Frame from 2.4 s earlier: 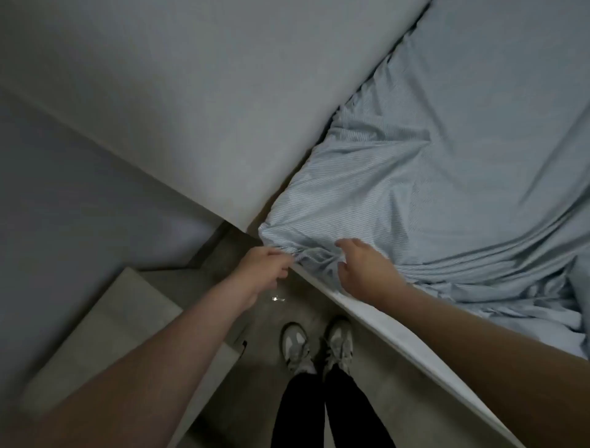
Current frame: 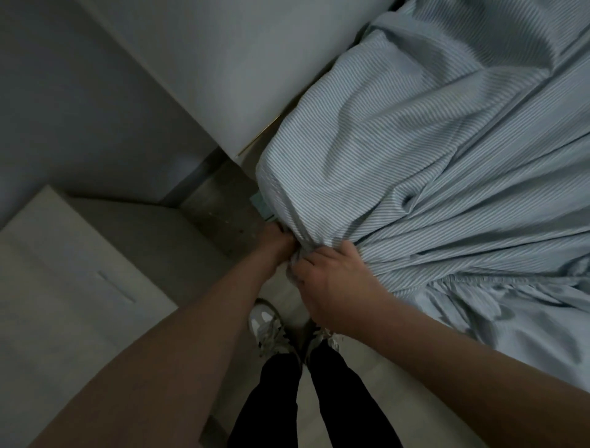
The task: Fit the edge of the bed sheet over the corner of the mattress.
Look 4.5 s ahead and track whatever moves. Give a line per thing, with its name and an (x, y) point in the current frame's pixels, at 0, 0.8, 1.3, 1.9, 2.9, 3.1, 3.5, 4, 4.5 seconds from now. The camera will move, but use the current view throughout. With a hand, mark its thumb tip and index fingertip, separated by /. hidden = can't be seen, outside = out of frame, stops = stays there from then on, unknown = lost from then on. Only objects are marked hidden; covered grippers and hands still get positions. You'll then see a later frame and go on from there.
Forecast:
light blue striped fitted bed sheet: (442, 176) (512, 156) (413, 140) (399, 153) (401, 153) (462, 142) outside outside outside
left hand: (295, 226)/(291, 227) (281, 198)/(281, 200) (273, 189)/(274, 191) (277, 191)/(279, 201) unknown
right hand: (305, 289)/(309, 284) (355, 243)/(352, 234) (274, 199)/(292, 176) (276, 189)/(291, 179) (280, 195)/(290, 180) (299, 204)/(311, 194) (493, 242)/(498, 213) outside outside

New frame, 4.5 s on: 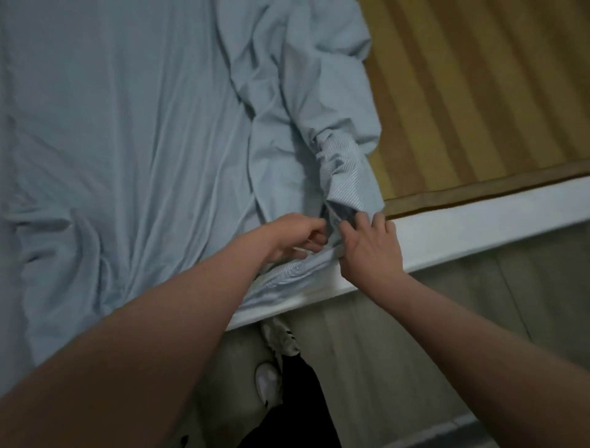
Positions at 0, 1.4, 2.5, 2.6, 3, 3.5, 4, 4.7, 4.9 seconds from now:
light blue striped fitted bed sheet: (180, 139) (511, 1) outside outside outside outside outside outside outside
left hand: (326, 228)/(329, 234) outside/(575, 105) outside outside outside outside outside outside outside
right hand: (349, 256)/(349, 238) outside outside outside outside outside outside outside outside

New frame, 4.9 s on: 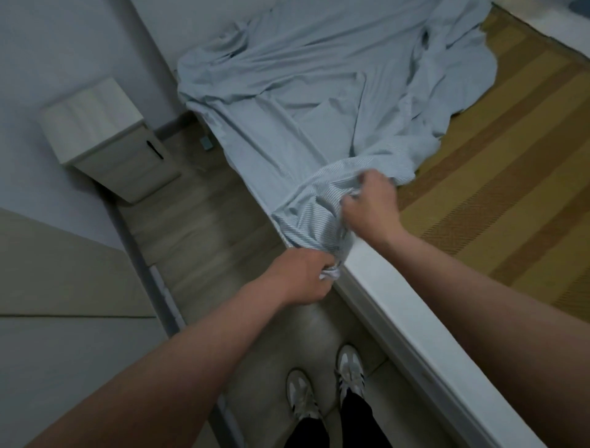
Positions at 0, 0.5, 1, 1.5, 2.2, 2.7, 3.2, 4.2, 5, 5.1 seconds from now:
light blue striped fitted bed sheet: (332, 102) (350, 116) (449, 191) (562, 296) (575, 378) outside (578, 381) outside outside (453, 213)
left hand: (333, 274)/(321, 275) (383, 308)/(386, 302) (521, 418)/(521, 401) outside outside outside outside outside outside outside
right hand: (347, 196)/(353, 180) (421, 280)/(415, 269) outside outside outside unknown

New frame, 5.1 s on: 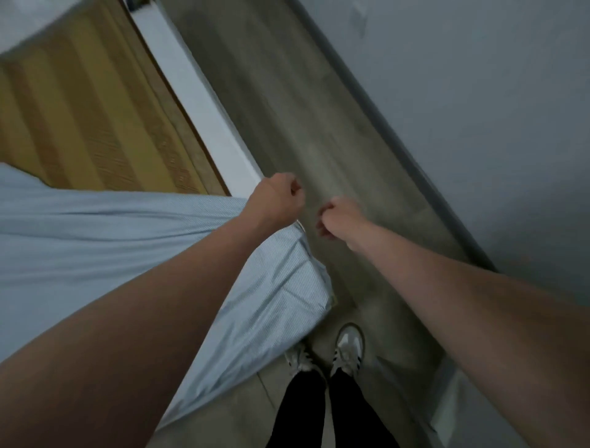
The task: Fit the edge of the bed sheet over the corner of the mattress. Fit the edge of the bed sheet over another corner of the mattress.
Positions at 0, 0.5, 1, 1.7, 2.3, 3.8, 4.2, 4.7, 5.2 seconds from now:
light blue striped fitted bed sheet: (120, 249) (120, 249) (120, 249) (120, 249) (80, 313) (31, 267) (45, 293) (51, 315) outside
left hand: (298, 187)/(297, 194) (129, 136)/(140, 146) (150, 121)/(156, 123) (209, 205)/(216, 213) (197, 248)/(202, 248) (161, 222)/(171, 225) (155, 257)/(165, 249) (155, 278)/(161, 270) (139, 182)/(140, 205)
right hand: (328, 218)/(317, 219) (207, 150)/(202, 153) (209, 101)/(207, 114) (223, 180)/(224, 184) (205, 236)/(210, 231) (194, 219)/(199, 222) (183, 240)/(195, 243) (179, 238)/(191, 241) (119, 139)/(121, 147)

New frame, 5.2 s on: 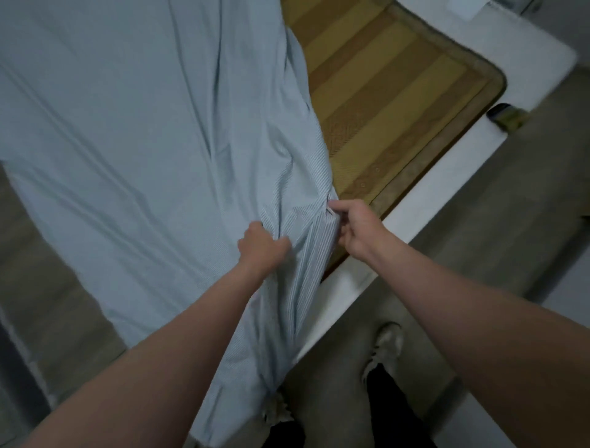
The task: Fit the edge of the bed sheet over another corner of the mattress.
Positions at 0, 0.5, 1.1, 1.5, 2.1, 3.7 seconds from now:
light blue striped fitted bed sheet: (161, 162) (327, 64) outside outside outside (494, 41)
left hand: (286, 237)/(266, 234) (486, 125)/(476, 131) (531, 33)/(521, 43) outside outside (584, 75)/(581, 69)
right hand: (324, 206)/(318, 207) (499, 120)/(477, 123) (553, 31)/(528, 44) outside outside (582, 41)/(579, 48)

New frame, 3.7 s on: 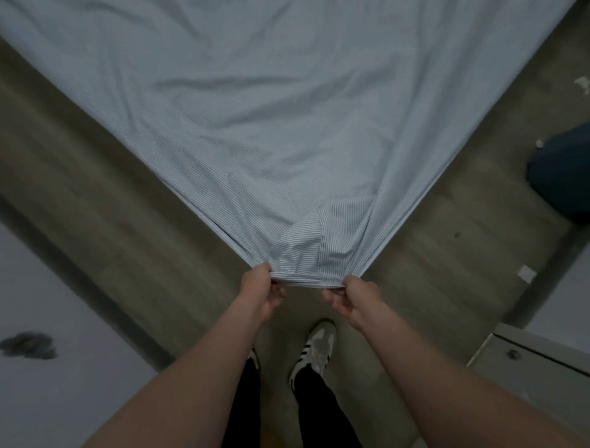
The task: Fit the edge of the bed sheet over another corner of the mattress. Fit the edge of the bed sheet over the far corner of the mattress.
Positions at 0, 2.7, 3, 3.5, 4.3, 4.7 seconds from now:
light blue striped fitted bed sheet: (295, 111) (295, 187) (292, 189) (292, 185) outside outside
left hand: (275, 272)/(283, 267) (296, 272)/(304, 271) (295, 276)/(299, 270) (296, 271)/(300, 268) (541, 33)/(549, 40) unknown
right hand: (342, 284)/(333, 282) (324, 268)/(320, 267) (319, 273)/(321, 267) (333, 272)/(326, 267) (580, 81)/(549, 88) unknown

